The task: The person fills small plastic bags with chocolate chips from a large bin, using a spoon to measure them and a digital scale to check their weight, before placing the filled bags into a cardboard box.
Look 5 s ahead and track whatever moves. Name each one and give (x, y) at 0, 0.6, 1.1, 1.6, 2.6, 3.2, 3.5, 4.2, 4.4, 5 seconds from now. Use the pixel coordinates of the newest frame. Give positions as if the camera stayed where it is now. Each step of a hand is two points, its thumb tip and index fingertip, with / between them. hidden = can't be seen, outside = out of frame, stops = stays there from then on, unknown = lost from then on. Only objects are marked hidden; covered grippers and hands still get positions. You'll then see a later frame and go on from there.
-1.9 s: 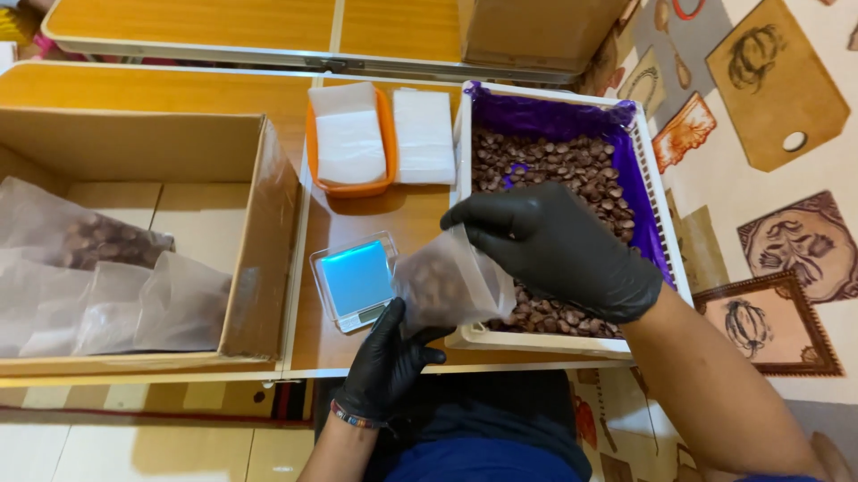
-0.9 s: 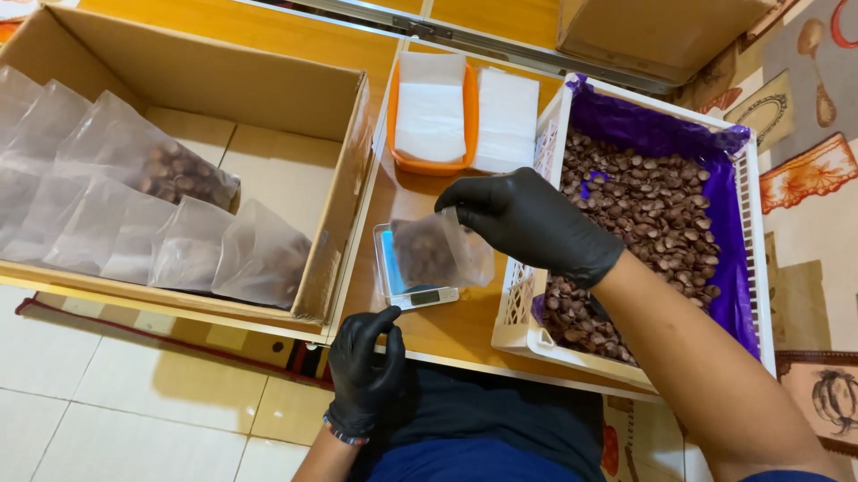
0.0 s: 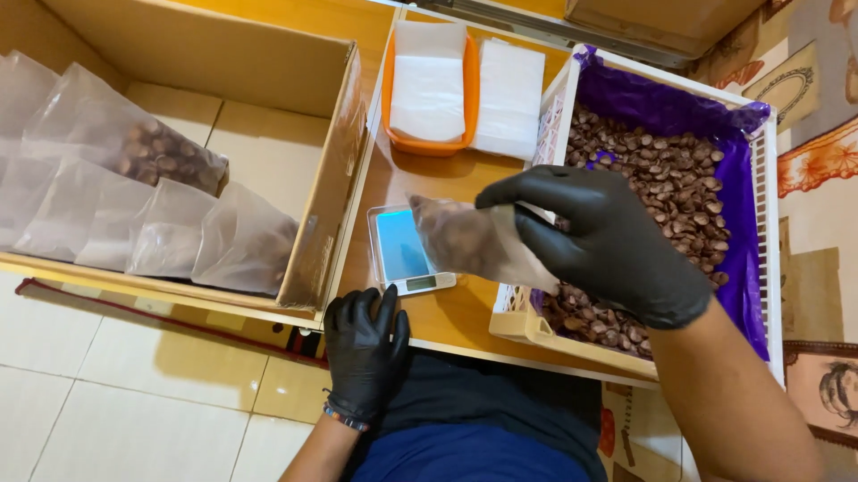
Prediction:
translucent plastic bag of chocolate chips: (476, 241) (525, 307) (521, 341) (470, 371) (474, 355) (443, 246) (436, 235) stops
left hand: (398, 309)/(393, 287) (408, 323)/(408, 313) (419, 317)/(438, 294) (422, 320)/(447, 316) (413, 312)/(456, 316) (387, 299)/(380, 274) (389, 289)/(382, 263) (388, 288)/(373, 262) (386, 294)/(369, 265) (387, 308)/(371, 277)
right hand: (528, 206)/(486, 203) (598, 287)/(549, 279) (593, 322)/(548, 306) (511, 337)/(489, 327) (530, 328)/(491, 311) (477, 216)/(448, 209) (482, 194)/(450, 183) (511, 202)/(485, 178) (517, 234)/(499, 199) (572, 307)/(566, 270)

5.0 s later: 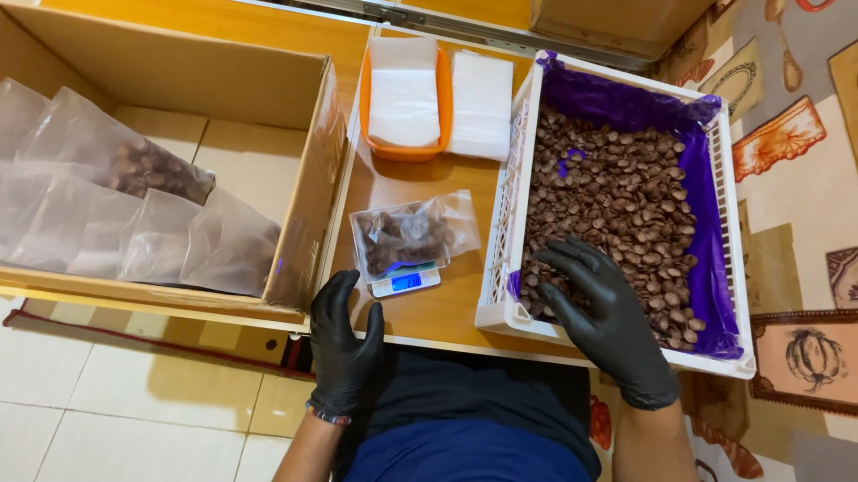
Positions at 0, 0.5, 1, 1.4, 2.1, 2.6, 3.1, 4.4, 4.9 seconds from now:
translucent plastic bag of chocolate chips: (414, 233) (414, 233) (414, 233) (414, 233) (414, 231) (444, 212) (496, 238) (464, 262) (459, 261)
dark metal spoon: (612, 304) (612, 304) (612, 304) (612, 304) (612, 304) (612, 304) hidden (575, 247) (558, 282)
left hand: (372, 304)/(354, 274) (374, 303)/(358, 274) (381, 297)/(359, 267) (379, 298)/(358, 265) (381, 306)/(375, 280) (400, 316)/(410, 294) (442, 268)/(460, 252) (421, 268)/(445, 250) (417, 266)/(436, 252)
right hand: (545, 289)/(538, 255) (537, 290)/(531, 258) (487, 239)/(483, 215) (479, 210)/(492, 202) (466, 211)/(476, 210) (452, 201)/(463, 212) (532, 291)/(538, 256) (598, 243)/(591, 247) (567, 282)/(560, 284)

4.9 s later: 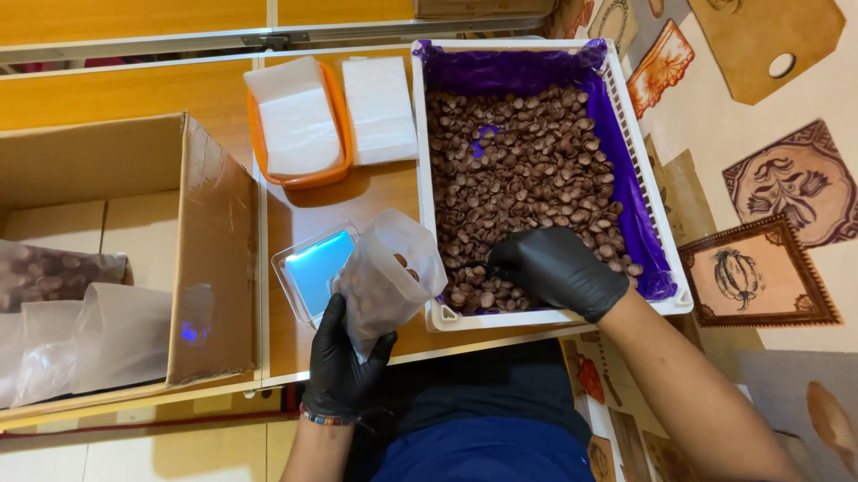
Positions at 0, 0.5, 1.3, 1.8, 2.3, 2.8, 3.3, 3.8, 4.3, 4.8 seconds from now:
translucent plastic bag of chocolate chips: (387, 277) (387, 273) (435, 261) (401, 255) (392, 261) (398, 261) (399, 263) (418, 264) (407, 271) (407, 276)
dark metal spoon: (493, 268) (474, 278) (514, 216) (507, 234) (479, 280) (477, 273) (470, 278) (514, 216) (535, 206) hidden
left hand: (342, 296)/(363, 274) (339, 296)/(354, 272) (395, 274)/(409, 246) (357, 266)/(382, 259) (345, 269)/(372, 261) (345, 271)/(371, 263) (344, 273)/(370, 264) (372, 284)/(385, 259) (359, 288)/(384, 269) (365, 296)/(382, 273)
right hand: (497, 268)/(493, 271) (490, 277)/(479, 269) (536, 214)/(525, 205) (532, 228)/(527, 223) (501, 277)/(496, 274) (502, 271)/(498, 267) (489, 279)/(487, 272) (541, 222)/(536, 201) (545, 222)/(556, 204) (438, 312)/(436, 288)

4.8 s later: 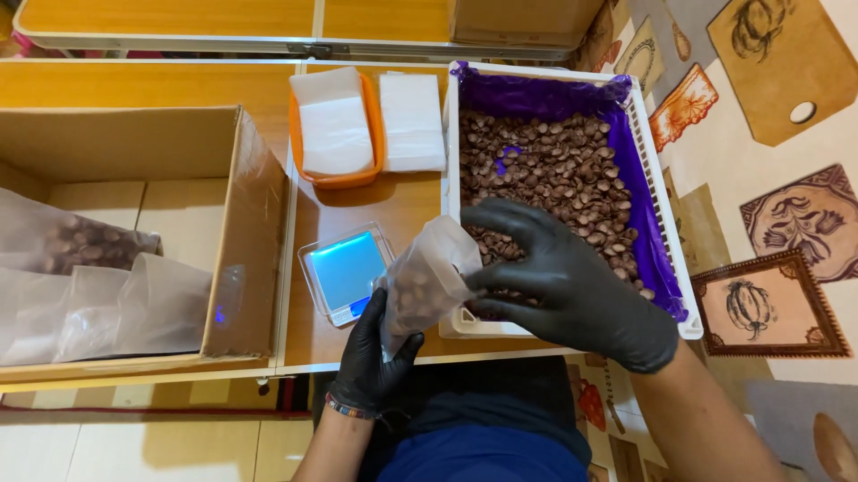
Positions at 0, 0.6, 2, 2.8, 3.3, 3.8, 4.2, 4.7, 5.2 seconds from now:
translucent plastic bag of chocolate chips: (428, 281) (383, 291) (370, 247) (362, 259) stops
left hand: (386, 296)/(403, 277) (362, 323)/(355, 280) (325, 319)/(319, 301) (333, 318)/(324, 300) (325, 318)/(308, 295) (327, 318)/(304, 292) (329, 315)/(304, 289) stops
right hand: (468, 311)/(468, 288) (375, 235)/(359, 231) (384, 192)/(365, 194) (402, 220)/(375, 218) (424, 237)/(410, 215) (423, 303)/(414, 273) (425, 298)/(416, 272) (425, 302)/(415, 275) (420, 256)/(424, 232)

